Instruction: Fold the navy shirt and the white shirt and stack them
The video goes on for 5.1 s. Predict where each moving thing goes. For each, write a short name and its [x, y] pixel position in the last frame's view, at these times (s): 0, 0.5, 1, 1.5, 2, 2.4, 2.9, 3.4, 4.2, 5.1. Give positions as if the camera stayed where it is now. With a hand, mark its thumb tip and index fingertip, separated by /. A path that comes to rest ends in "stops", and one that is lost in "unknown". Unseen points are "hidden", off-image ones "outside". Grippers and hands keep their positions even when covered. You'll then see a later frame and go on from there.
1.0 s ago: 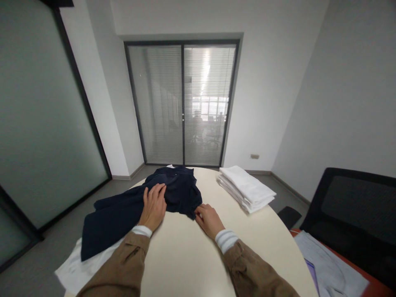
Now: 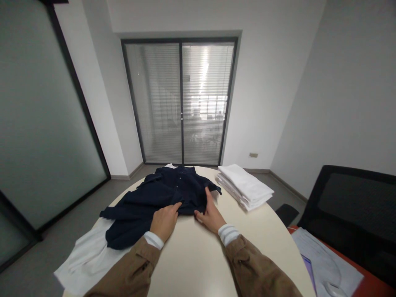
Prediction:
navy polo shirt: [162, 200] [165, 203] [168, 204] [174, 208] [178, 211] [179, 213] [182, 223] [184, 226] [185, 229] [185, 232]
white long-sleeved shirt: [92, 254] [92, 254] [92, 254] [92, 254] [92, 254] [92, 254] [92, 254] [92, 254] [92, 254] [101, 235]
left hand: [175, 212]/[181, 204] [193, 235]/[196, 216] [194, 224]/[200, 216] [196, 233]/[199, 218] [196, 247]/[202, 224] [202, 271]/[203, 223] [209, 266]/[207, 239] [203, 277]/[209, 249] [214, 296]/[223, 274] [145, 209]/[146, 199]
right hand: [197, 211]/[204, 187] [220, 202]/[215, 197] [208, 200]/[205, 196] [221, 204]/[217, 194] [220, 207]/[217, 194] [212, 214]/[215, 192] [212, 246]/[207, 208] [213, 242]/[209, 209] [209, 224]/[218, 218] [195, 217]/[199, 203]

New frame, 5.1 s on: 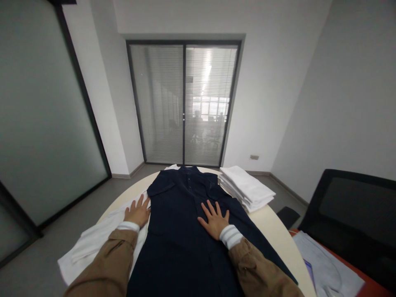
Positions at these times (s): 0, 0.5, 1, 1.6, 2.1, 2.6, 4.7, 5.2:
navy polo shirt: [189, 231] [191, 231] [191, 230] [195, 229] [197, 230] [199, 230] [196, 233] [197, 233]
left hand: [149, 208]/[150, 198] [145, 202]/[142, 194] unknown
right hand: [199, 217]/[202, 204] [200, 220]/[204, 207] [198, 230]/[202, 208] outside/[161, 264] outside/[149, 296] unknown

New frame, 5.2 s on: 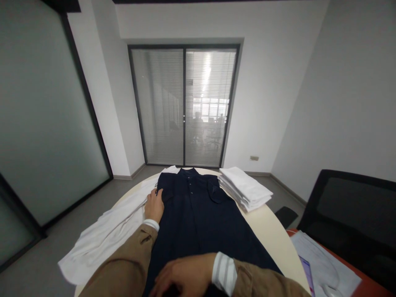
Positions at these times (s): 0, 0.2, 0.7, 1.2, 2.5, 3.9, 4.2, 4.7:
navy polo shirt: [196, 231] [195, 229] [190, 226] [187, 221] [187, 220] [189, 224] stops
left hand: [159, 200]/[162, 190] [158, 196]/[159, 191] [155, 201]/[155, 194] [153, 198]/[155, 194] [157, 199]/[158, 195] [157, 200]/[159, 195] [153, 199]/[154, 197] [177, 204]/[177, 198]
right hand: outside [177, 238]/[170, 234] [180, 221]/[178, 209] [174, 195]/[174, 192] [174, 191]/[173, 186] [197, 199]/[200, 190] [197, 204]/[201, 195] [215, 193]/[218, 184]

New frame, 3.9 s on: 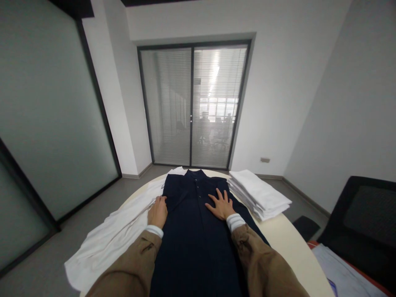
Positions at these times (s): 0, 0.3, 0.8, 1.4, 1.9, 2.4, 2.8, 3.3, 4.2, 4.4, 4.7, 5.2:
left hand: [164, 204]/[166, 199] [159, 203]/[161, 200] [185, 209]/[184, 203] [185, 210]/[184, 203] stops
right hand: [206, 204]/[209, 195] [206, 211]/[211, 200] [226, 199]/[229, 189] [219, 209]/[211, 189] [225, 213]/[208, 192] [226, 207]/[216, 198] [225, 200]/[223, 197] unknown

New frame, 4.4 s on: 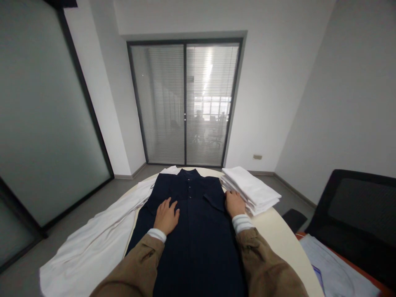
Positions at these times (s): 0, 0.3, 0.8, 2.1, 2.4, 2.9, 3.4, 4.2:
left hand: [177, 209]/[177, 201] [177, 210]/[177, 201] [178, 210]/[177, 201] [178, 210]/[176, 200] [175, 207]/[172, 197] [154, 200]/[149, 195] [157, 199]/[156, 194] [176, 211]/[175, 204]
right hand: [226, 196]/[224, 195] [207, 204]/[209, 195] [207, 202]/[211, 191] [207, 203]/[209, 194] stops

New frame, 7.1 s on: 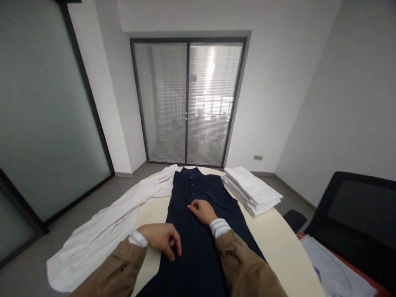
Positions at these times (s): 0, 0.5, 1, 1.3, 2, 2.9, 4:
left hand: [172, 264]/[180, 257] [199, 259]/[196, 254] [204, 275]/[201, 265] [204, 291]/[203, 279] [192, 237]/[189, 215] [197, 278]/[201, 271] [187, 224]/[187, 209]
right hand: [188, 206]/[192, 210] [192, 201]/[193, 204] [194, 204]/[193, 200] [193, 203]/[192, 202] [193, 202]/[191, 200] [194, 202]/[192, 202] [190, 208]/[188, 199]

